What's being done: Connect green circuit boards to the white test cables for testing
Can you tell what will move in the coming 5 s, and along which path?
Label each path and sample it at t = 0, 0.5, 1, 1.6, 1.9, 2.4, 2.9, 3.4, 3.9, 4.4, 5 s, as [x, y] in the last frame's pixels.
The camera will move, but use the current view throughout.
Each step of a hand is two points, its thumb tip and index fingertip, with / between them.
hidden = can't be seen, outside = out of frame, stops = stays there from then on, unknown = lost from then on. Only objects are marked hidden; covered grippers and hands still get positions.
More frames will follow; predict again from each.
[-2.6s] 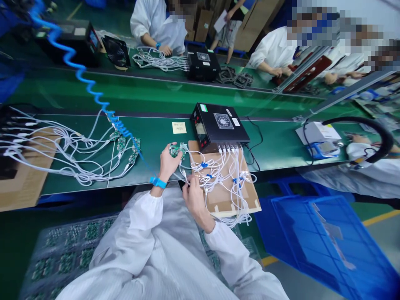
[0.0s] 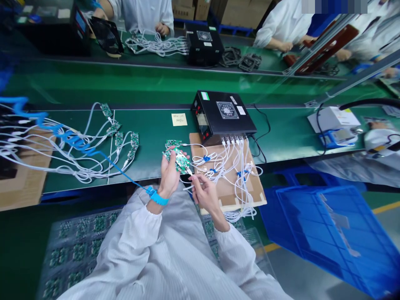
green circuit board: [173, 172] [175, 174] [172, 178] [172, 178] [172, 172] [171, 161] stops
green circuit board: [182, 164] [183, 164] [185, 167] [185, 166] [188, 168] [190, 171] [184, 167] [181, 167] [184, 167] [180, 167] [191, 174]
green circuit board: [173, 155] [172, 158] [170, 160] [170, 161] [173, 165] [175, 171] [170, 165] [168, 163] [170, 164] [166, 163] [180, 170]
white test cable: [194, 178] [195, 177] [195, 179] [195, 177] [199, 176] [200, 180] [195, 180] [194, 182] [196, 180] [195, 180] [198, 192]
left hand: [176, 149]/[176, 147] [182, 155]/[179, 160] [183, 160]/[178, 161] [185, 160]/[179, 161] [187, 164]/[182, 164] [188, 169]/[183, 170] [182, 162]/[176, 164] [180, 160]/[174, 164] [180, 159]/[176, 164] [176, 159]/[172, 164] [192, 169]/[183, 163]
right hand: [192, 176]/[188, 180] [193, 175]/[190, 178] [192, 177]/[189, 179] [191, 176]/[188, 177] [192, 176]/[192, 175] [192, 178]/[192, 181] [190, 198]/[181, 191] [192, 196]/[183, 188] [195, 187]/[198, 185] [216, 170]/[210, 170] [207, 172]/[202, 165]

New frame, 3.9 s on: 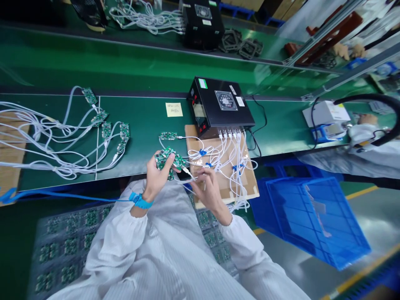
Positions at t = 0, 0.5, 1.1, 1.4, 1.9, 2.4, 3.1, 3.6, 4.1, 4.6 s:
green circuit board: [179, 163] [175, 161] [188, 169] [187, 165] [185, 168] [185, 168] [183, 167] [182, 166] [186, 162] [190, 164]
green circuit board: [164, 158] [160, 158] [174, 165] [177, 170] [179, 174] [180, 175] [179, 173] [179, 170] [181, 166] [178, 161]
white test cable: [192, 176] [191, 176] [194, 188] hidden hidden hidden hidden hidden hidden [192, 183]
left hand: [175, 154]/[170, 159] [170, 154]/[167, 158] [187, 164]/[178, 157] [188, 168]/[186, 159] [188, 169]/[189, 160] [188, 169]/[191, 160] [188, 167]/[190, 159] [188, 165]/[190, 157] [190, 162]/[190, 156] [192, 159]/[188, 157]
right hand: [191, 182]/[194, 180] [213, 165]/[206, 165] [203, 167]/[198, 160] [193, 166]/[187, 162] [193, 168]/[188, 164] [192, 167]/[188, 164] [192, 166]/[188, 163] [192, 163]/[188, 160] [194, 165]/[194, 161] [188, 178]/[188, 186]

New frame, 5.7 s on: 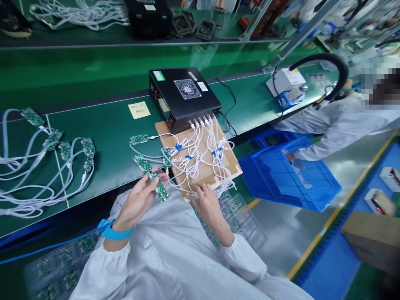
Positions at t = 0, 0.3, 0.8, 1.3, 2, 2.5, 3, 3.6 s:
green circuit board: [161, 191] [163, 189] [166, 178] [182, 172] [190, 172] [190, 171] [191, 170] [187, 173]
green circuit board: [153, 178] hidden hidden hidden [181, 163] [181, 164] [178, 167] [176, 168]
white test cable: [193, 192] [193, 190] [198, 183] [204, 185] [205, 186] [206, 184] [206, 184] [198, 190]
left hand: [160, 177]/[158, 166] [160, 170]/[164, 167] [163, 159]/[166, 159] [174, 159]/[182, 158] [185, 161]/[187, 156] [189, 164]/[183, 153] [190, 165]/[186, 171] [188, 165]/[184, 159]
right hand: [190, 194]/[191, 188] [194, 192]/[191, 191] [200, 186]/[197, 185] [202, 187]/[202, 186] [204, 186]/[203, 187] [204, 184]/[204, 185] [202, 184]/[199, 183] [215, 172]/[211, 167]

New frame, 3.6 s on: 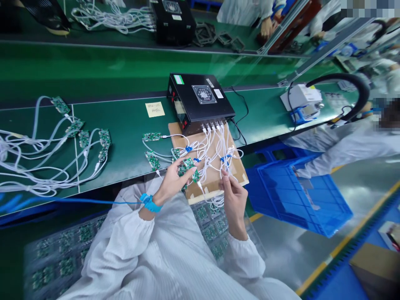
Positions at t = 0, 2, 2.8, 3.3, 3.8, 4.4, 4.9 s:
green circuit board: [194, 174] [187, 193] [208, 169] stops
green circuit board: [185, 167] [194, 185] [190, 161] [214, 152] [219, 145] stops
white test cable: [223, 171] [210, 169] [222, 163] [215, 165] [224, 160] stops
left hand: [198, 166]/[194, 160] [207, 180]/[206, 176] [196, 153]/[190, 145] [223, 144]/[217, 140] [226, 141]/[220, 136] [225, 141]/[218, 137] [223, 144]/[217, 138]
right hand: [222, 177]/[219, 172] [209, 177]/[210, 175] [222, 166]/[219, 163] [213, 164]/[209, 163] [222, 161]/[218, 159] stops

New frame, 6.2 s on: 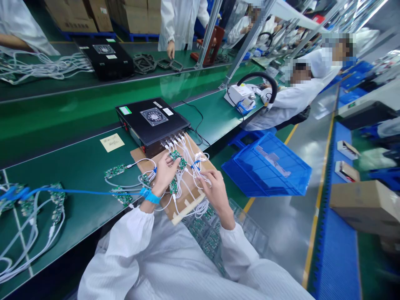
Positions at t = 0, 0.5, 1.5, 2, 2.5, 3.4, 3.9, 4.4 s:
green circuit board: [179, 159] [184, 161] [186, 163] [186, 163] [186, 163] [175, 161] [180, 162] [171, 166]
left hand: [183, 158]/[178, 153] [190, 161]/[185, 155] [190, 157]/[188, 157] [190, 157]/[187, 158] [190, 158]/[188, 157] [177, 157]/[175, 157] [152, 155]/[146, 148] [97, 170]/[99, 172]
right hand: [198, 178]/[199, 175] [215, 174]/[214, 172] [193, 157]/[192, 157] [193, 158]/[191, 157] [193, 157]/[190, 158] [187, 154]/[184, 154] [181, 157]/[180, 156] [118, 298]/[117, 289]

